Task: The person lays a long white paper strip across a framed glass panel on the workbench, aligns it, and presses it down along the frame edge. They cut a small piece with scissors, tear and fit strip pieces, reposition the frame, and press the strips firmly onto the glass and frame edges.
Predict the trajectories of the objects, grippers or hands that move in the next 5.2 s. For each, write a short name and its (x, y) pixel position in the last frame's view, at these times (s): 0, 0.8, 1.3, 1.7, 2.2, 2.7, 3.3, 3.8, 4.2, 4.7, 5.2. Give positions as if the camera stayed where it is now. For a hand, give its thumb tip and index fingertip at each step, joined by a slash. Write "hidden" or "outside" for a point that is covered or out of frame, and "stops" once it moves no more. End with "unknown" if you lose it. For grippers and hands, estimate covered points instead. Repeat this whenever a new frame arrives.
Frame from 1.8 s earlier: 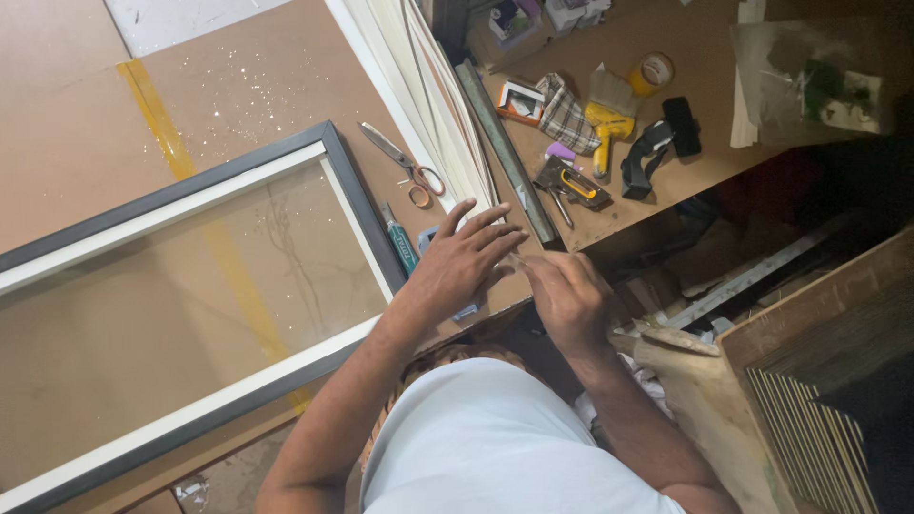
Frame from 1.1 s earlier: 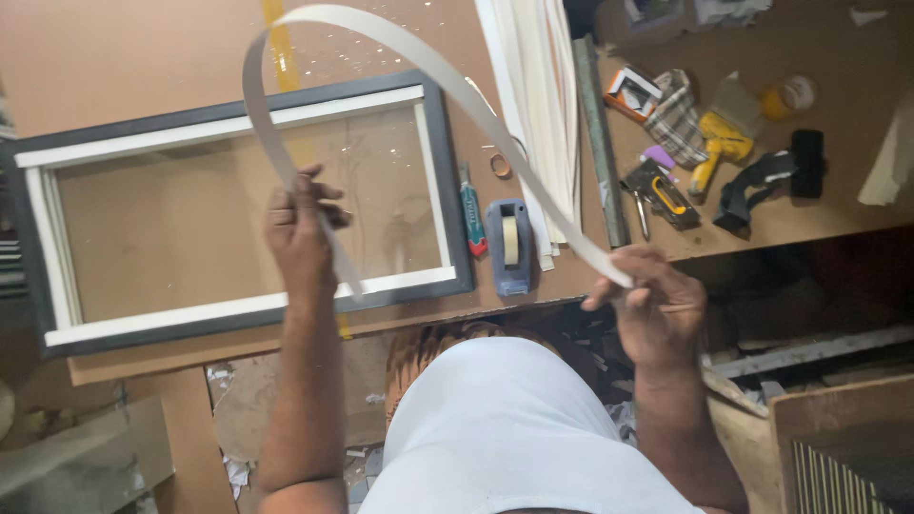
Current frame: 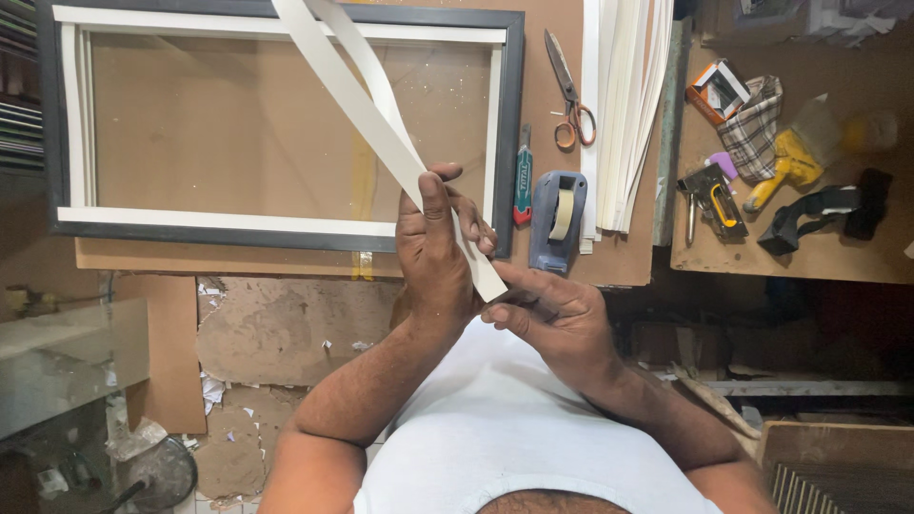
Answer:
white paper strip: (350, 93) (350, 100) (311, 99) (324, 93) (388, 163) (522, 223) (462, 279) (439, 259) (532, 207) (654, 255) (644, 245)
scissors with copper-colored handles: (570, 97) (570, 97) (570, 97) (570, 97) (570, 97) (570, 97) (570, 97) (565, 100) (621, 261) (652, 303) (638, 299)
left hand: (426, 183)/(455, 179) (439, 192)/(471, 190) (429, 204)/(462, 198) (442, 212)/(475, 206) (214, 79)/(252, 41) (500, 247)/(500, 226) (453, 296)/(447, 294) (426, 280)/(423, 274) (519, 220)/(522, 209) (676, 269)/(664, 252) (651, 255)/(642, 246)
right hand: (504, 314)/(498, 270) (511, 301)/(504, 273) (510, 303)/(503, 281) (518, 297)/(514, 279) (540, 261)/(541, 250) (533, 266)/(550, 213) (547, 163)/(539, 168) (555, 124)/(554, 130) (594, 335)/(592, 306) (593, 358)/(631, 355) (582, 348)/(617, 350)

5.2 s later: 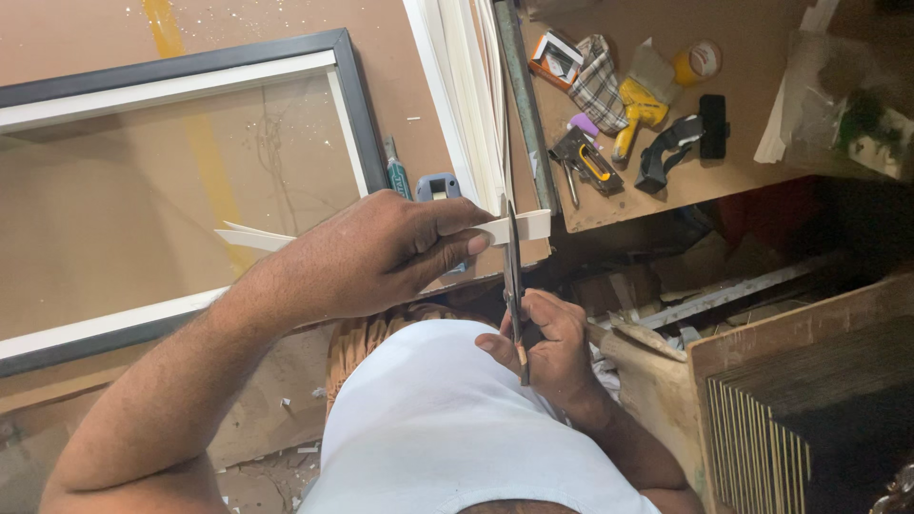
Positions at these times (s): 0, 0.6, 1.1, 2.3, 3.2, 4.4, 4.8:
white paper strip: (493, 231) (140, 235) (266, 225) (358, 164) (365, 169) (354, 156) (354, 156)
white paper strip: hidden hidden (334, 301) (230, 176) stops
scissors with copper-colored handles: (514, 278) (434, 103) (410, 76) (421, 101) stops
left hand: (478, 248)/(480, 237) (13, 96)/(79, 74) (271, 209)/(284, 193) (369, 222)/(370, 184) (373, 278)/(372, 188) (371, 274)/(372, 181) (370, 273)/(367, 179)
right hand: (473, 343)/(510, 333) (419, 165)/(449, 169) (373, 129)/(388, 126) (401, 247)/(399, 235) (406, 301)/(402, 273) (463, 280)/(467, 282) (469, 280)/(473, 283)

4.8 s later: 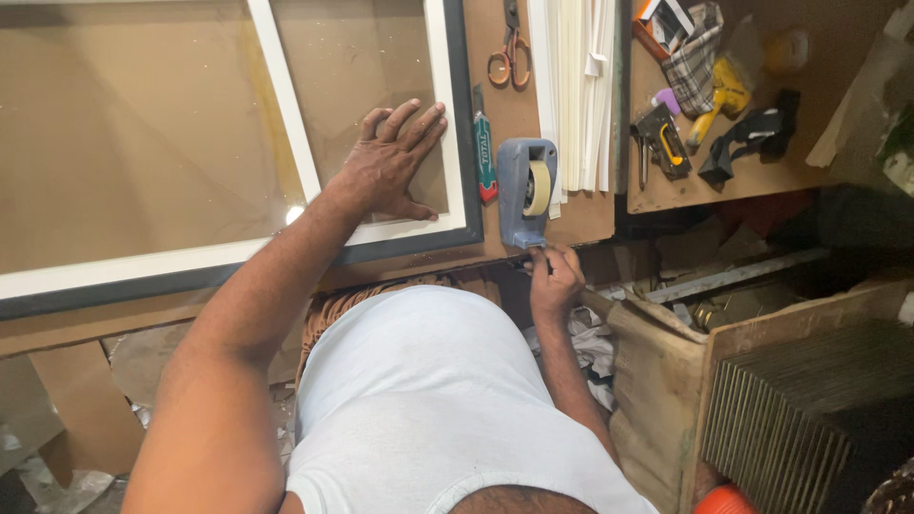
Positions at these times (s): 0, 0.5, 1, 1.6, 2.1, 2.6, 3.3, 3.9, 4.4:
left hand: (428, 225)/(440, 121) (428, 224)/(440, 120) (432, 223)/(444, 120) (431, 225)/(443, 120) (440, 231)/(440, 119) (455, 211)/(440, 122) (439, 131)/(439, 121) (442, 152)/(429, 28) (442, 157)/(434, 37)
right hand: (533, 245)/(534, 248) (450, 221)/(446, 186) (444, 223)/(448, 193) (458, 220)/(481, 206) (452, 221)/(475, 209) (532, 232)/(534, 230) (526, 243)/(527, 248) (622, 192)/(619, 195) outside

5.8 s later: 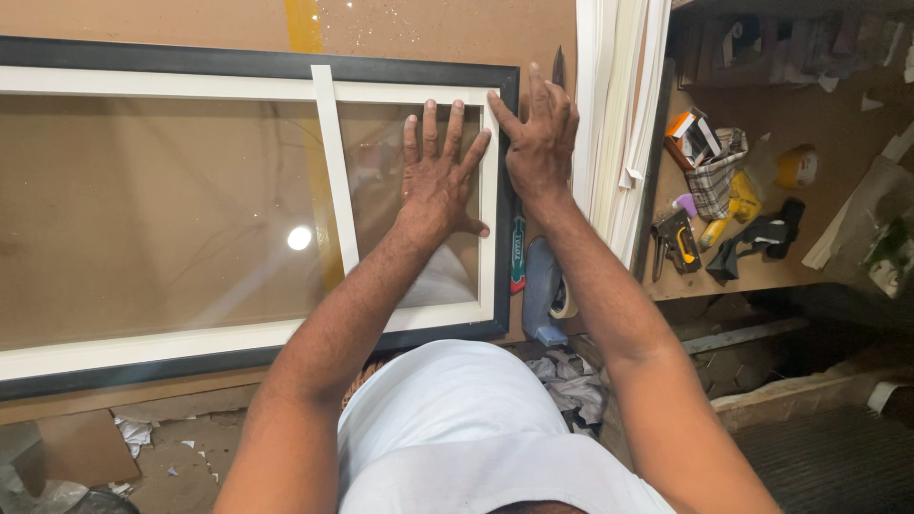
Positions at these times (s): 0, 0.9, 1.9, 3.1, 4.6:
white paper strip: (337, 178) (337, 178) (267, 217) (172, 244) outside
left hand: (480, 239)/(486, 131) (482, 236)/(490, 122) (271, 229)/(295, 195) (148, 301)/(153, 276) outside
right hand: (527, 115)/(489, 95) (522, 104)/(479, 79) (556, 305)/(550, 304) (440, 359)/(453, 336) outside

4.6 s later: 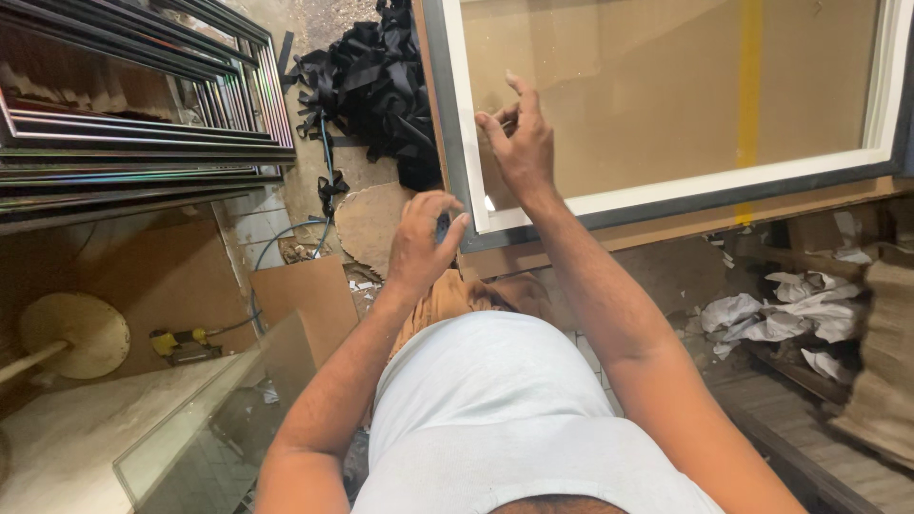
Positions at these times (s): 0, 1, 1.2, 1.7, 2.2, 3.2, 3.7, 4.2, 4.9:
left hand: (463, 223)/(454, 211) (477, 226)/(476, 174) (476, 230)/(475, 175) (477, 222)/(476, 178) (478, 222)/(475, 178) (476, 221)/(475, 176) (475, 220)/(474, 177) (483, 231)/(478, 180) (515, 188)/(476, 147)
right hand: (476, 110)/(508, 70) (514, 245)/(514, 217) (514, 246)/(514, 218) (514, 246)/(515, 217) (515, 246)/(515, 217) (487, 222)/(491, 191) (485, 221)/(516, 190) (490, 222)/(514, 201) (894, 199)/outside

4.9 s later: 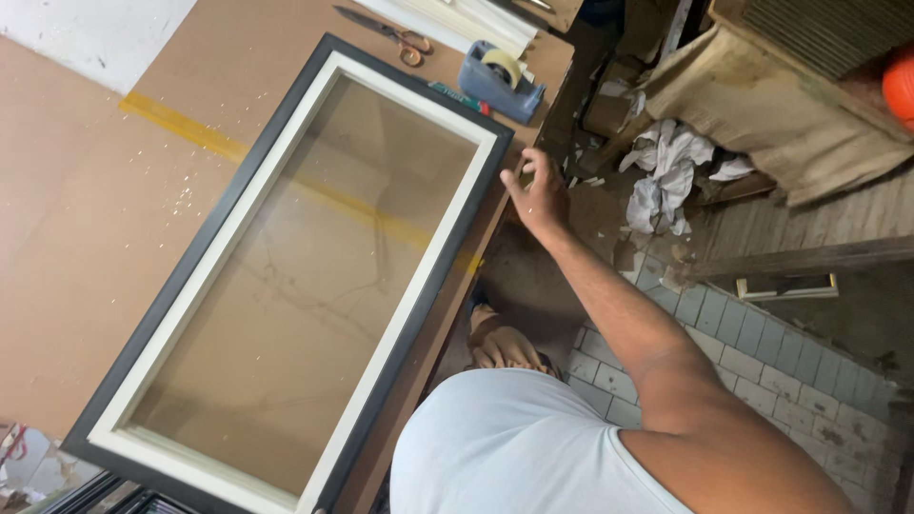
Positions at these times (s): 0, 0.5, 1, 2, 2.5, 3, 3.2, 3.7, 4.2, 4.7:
right hand: (503, 171)/(525, 149) (514, 89)/(517, 99) (526, 98)/(527, 103) (311, 250)/(314, 239) (217, 365)/(202, 355) (128, 417)/(91, 413) (128, 416)/(92, 411) (160, 393)/(131, 381) (219, 347)/(203, 328) (211, 341)/(196, 326)

